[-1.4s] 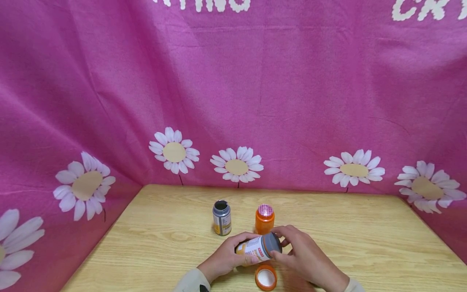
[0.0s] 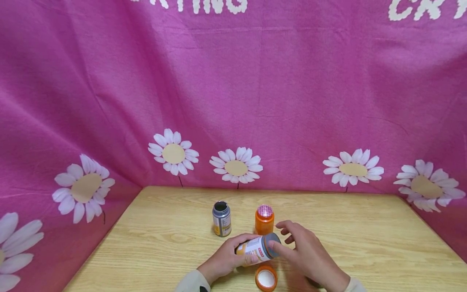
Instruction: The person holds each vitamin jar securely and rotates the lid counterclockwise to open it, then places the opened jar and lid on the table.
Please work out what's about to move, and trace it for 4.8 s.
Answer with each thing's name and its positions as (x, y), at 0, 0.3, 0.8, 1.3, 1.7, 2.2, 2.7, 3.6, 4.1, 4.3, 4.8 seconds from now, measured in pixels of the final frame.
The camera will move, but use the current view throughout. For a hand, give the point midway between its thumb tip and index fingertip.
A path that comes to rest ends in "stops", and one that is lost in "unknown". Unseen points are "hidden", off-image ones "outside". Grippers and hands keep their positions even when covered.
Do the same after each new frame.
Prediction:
right hand: (273, 231) (277, 232) (279, 239) (274, 239) (271, 237) (269, 236) (269, 237) (274, 233) (275, 240) stops

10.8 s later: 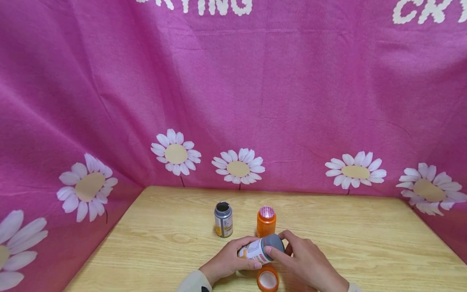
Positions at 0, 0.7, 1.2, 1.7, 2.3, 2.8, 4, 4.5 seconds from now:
gray jar lid with orange inner rim: (274, 245) (275, 246) (275, 247) (276, 246) (276, 246) (282, 239) (286, 247) (288, 262)
left hand: (263, 247) (263, 247) (263, 246) (263, 246) (263, 246) (262, 244) (261, 242) (256, 235)
right hand: (271, 241) (267, 240) (267, 240) (268, 240) (268, 240) (274, 234) (283, 243) (286, 260)

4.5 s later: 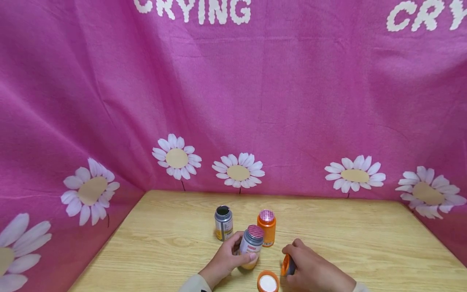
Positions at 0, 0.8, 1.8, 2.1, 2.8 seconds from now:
gray vitamin jar with white and yellow label: (251, 247) (246, 238) (247, 229) (246, 228) (246, 225)
gray jar lid with orange inner rim: (287, 265) (288, 279) stops
left hand: (256, 239) (251, 230) (250, 224) (248, 223) (244, 221)
right hand: (285, 263) (288, 277) (284, 276) stops

